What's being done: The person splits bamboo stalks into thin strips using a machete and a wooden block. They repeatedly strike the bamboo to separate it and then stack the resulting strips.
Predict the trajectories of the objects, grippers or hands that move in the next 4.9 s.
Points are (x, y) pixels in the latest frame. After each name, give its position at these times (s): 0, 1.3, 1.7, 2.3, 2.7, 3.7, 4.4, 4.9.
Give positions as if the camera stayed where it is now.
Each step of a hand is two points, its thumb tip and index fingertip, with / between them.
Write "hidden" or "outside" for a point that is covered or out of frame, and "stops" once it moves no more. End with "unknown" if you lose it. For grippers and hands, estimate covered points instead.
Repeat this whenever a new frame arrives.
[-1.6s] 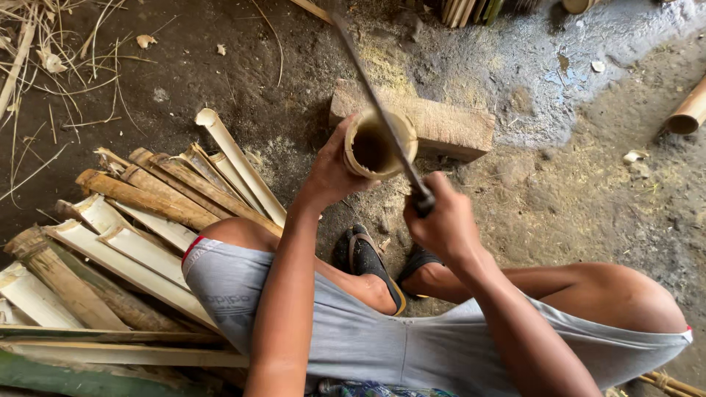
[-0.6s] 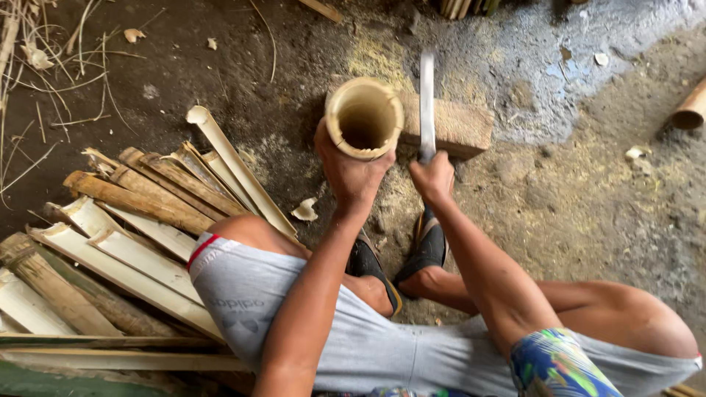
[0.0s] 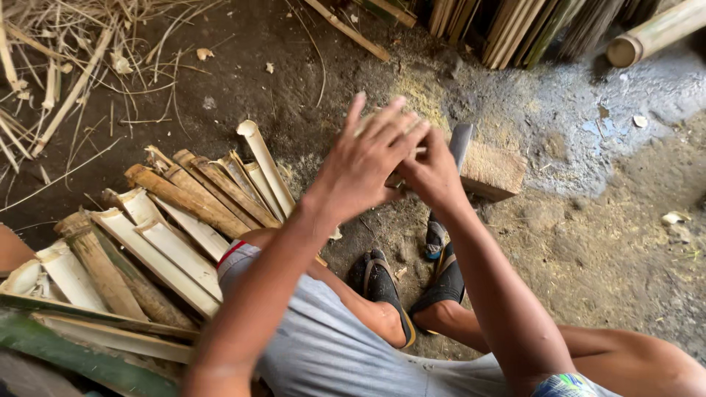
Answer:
green bamboo section: (395, 149) (394, 112) (402, 141) (403, 131) (420, 175) (386, 171) (407, 177) (408, 173)
left hand: (409, 192)/(419, 120) (427, 124)/(424, 120) (414, 79)/(413, 88) (450, 95)/(436, 107) (447, 76)/(462, 84) (380, 82)/(373, 108) (402, 77)/(378, 115) (427, 107)/(409, 134)
right hand: (401, 142)/(415, 140) (438, 120)/(414, 133) (456, 181)/(439, 180) (451, 173)/(455, 199) (441, 153)/(440, 140) (427, 189)/(424, 204) (487, 167)/(476, 179) (432, 140)/(427, 136)

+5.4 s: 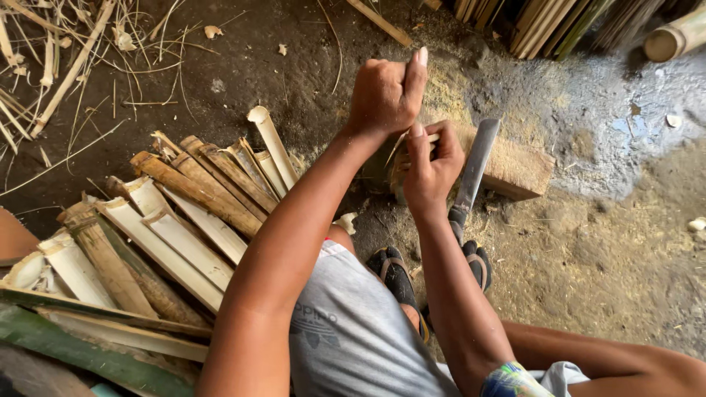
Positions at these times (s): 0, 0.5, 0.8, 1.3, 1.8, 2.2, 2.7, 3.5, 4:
green bamboo section: (397, 160) (461, 194) (440, 178) (428, 172) (408, 168) (444, 176) (309, 186) (95, 252) (128, 250)
left hand: (422, 56)/(411, 93) (265, 23)/(285, 60) (398, 51)/(388, 89) (428, 73)/(415, 114) (373, 26)/(380, 67) (331, 35)/(345, 67) (300, 153)/(324, 141) (249, 236)/(264, 233) (229, 265)/(189, 254)
right hand: (419, 125)/(420, 141) (596, 207)/(583, 209) (518, 167)/(498, 172) (464, 141)/(462, 124) (436, 143)/(432, 153) (508, 147)/(503, 150) (326, 149)/(322, 148) (268, 311)/(258, 311) (229, 264)/(223, 236)

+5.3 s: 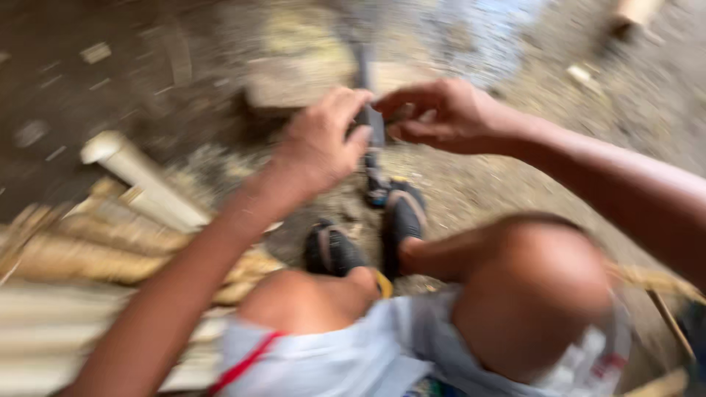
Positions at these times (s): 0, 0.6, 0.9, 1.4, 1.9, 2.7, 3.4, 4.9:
machete: (371, 124) (371, 124) (371, 124) (389, 111) (405, 100) (304, 46) (300, 62) (297, 74)
green bamboo section: hidden (523, 319) (571, 303) (444, 63) (260, 45) (290, 94) (301, 91) (311, 109)
left hand: (363, 131)/(360, 97) (552, 245)/(555, 231) (579, 264)/(559, 230) (488, 9)/outside (318, 81)/(209, 23) (332, 130)/(260, 71) (334, 134)/(273, 72) (334, 153)/(287, 70)
right hand: (395, 131)/(375, 106) (497, 284)/(550, 267) (543, 299)/(622, 274) (402, 134)/outside (373, 146)/(400, 126) (356, 174)/(375, 158) (338, 176)/(353, 153) (352, 195)/(370, 169)

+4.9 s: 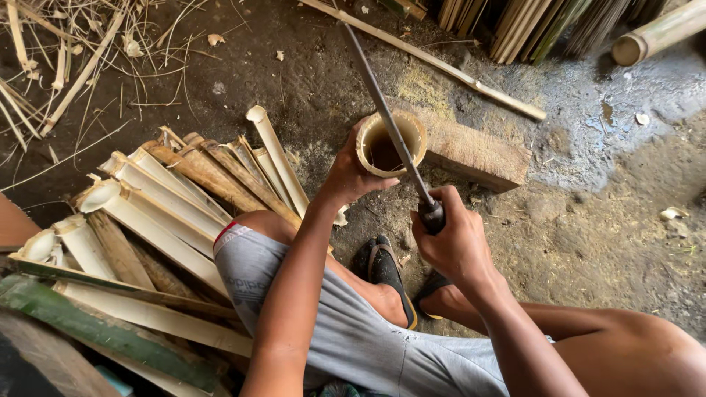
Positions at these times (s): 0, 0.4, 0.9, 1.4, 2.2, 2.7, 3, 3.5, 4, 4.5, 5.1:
machete: (388, 119) (393, 127) (460, 118) (432, 136) (413, 137) (430, 133) (447, 139) (435, 134) (430, 131) (413, 125) (431, 141)
green bamboo section: (389, 147) (397, 149) (438, 150) (387, 142) (408, 158) (413, 157) (391, 142) (391, 158) (416, 158) (404, 140) (396, 164)
left hand: (400, 183)/(378, 116) (402, 189)/(382, 120) (433, 180)/(409, 121) (409, 176)/(387, 124) (428, 193)/(394, 127) (437, 174)/(388, 140) (415, 176)/(384, 121) (402, 196)/(389, 129) (416, 196)/(397, 124) (429, 172)/(377, 134) (399, 199)/(387, 134)
right hand: (412, 215)/(431, 197) (419, 215)/(433, 203) (450, 200)/(463, 196) (428, 252)/(447, 233) (429, 223)/(444, 217) (424, 218)/(447, 207) (433, 239)/(448, 223) (445, 226)/(466, 212) (436, 221)/(449, 218) (415, 217)/(431, 215) (444, 239)/(459, 244)

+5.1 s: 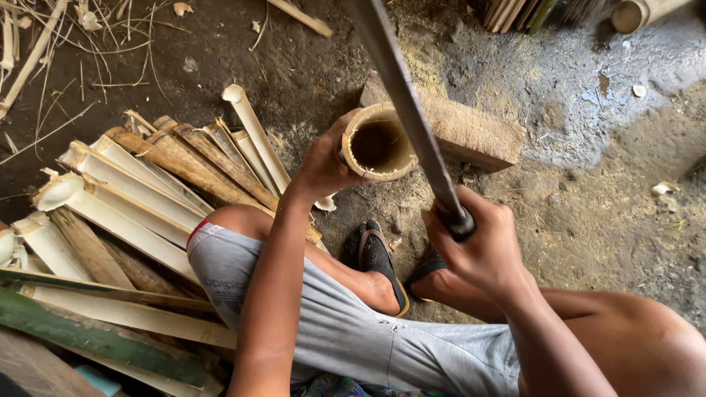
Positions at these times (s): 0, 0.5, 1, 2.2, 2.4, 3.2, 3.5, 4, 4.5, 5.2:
machete: (410, 116) (388, 115) (436, 104) (415, 110) stops
green bamboo section: (378, 143) (388, 139) (419, 133) (363, 97) (366, 130) (346, 169) (353, 223) (351, 104) (306, 118) (356, 137)
left hand: (383, 179)/(368, 111) (394, 178)/(373, 106) (424, 174)/(387, 108) (381, 155)/(355, 78) (376, 160)/(384, 69) (389, 212)/(380, 190) (372, 179)/(355, 165) (375, 106)/(362, 135) (274, 43)/(292, 70) (354, 48)/(347, 87)
right hand: (428, 219)/(444, 224) (408, 201)/(425, 211) (440, 195)/(449, 200) (375, 101)/(383, 94) (367, 107)/(364, 105) (428, 177)/(414, 173) (491, 116)/(483, 129) (384, 101)/(371, 102) (500, 128)/(485, 137) (390, 105)/(385, 118)

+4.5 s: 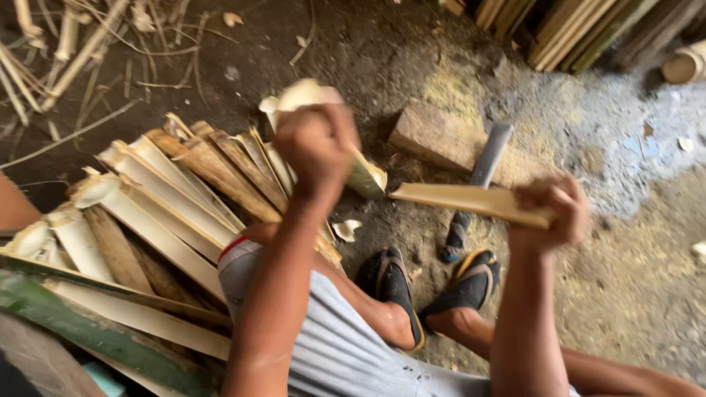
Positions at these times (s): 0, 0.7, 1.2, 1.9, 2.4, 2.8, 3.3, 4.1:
green bamboo section: (353, 160) (399, 181) (446, 202) (416, 177) (476, 202) (427, 152) (324, 154) (182, 283)
left hand: (338, 94)/(349, 116) (412, 101)/(397, 134) (352, 74)/(361, 104) (401, 80)/(404, 114) (217, 47)/(245, 71) (407, 83)/(436, 104) (318, 130)/(341, 136) (207, 302)/(135, 317)
right hand: (549, 193)/(532, 199) (439, 157)/(431, 167) (550, 191)/(538, 173) (441, 149)/(438, 154) (622, 207)/(599, 201) (462, 126)/(450, 119) (346, 206)/(347, 197) (238, 298)/(213, 277)

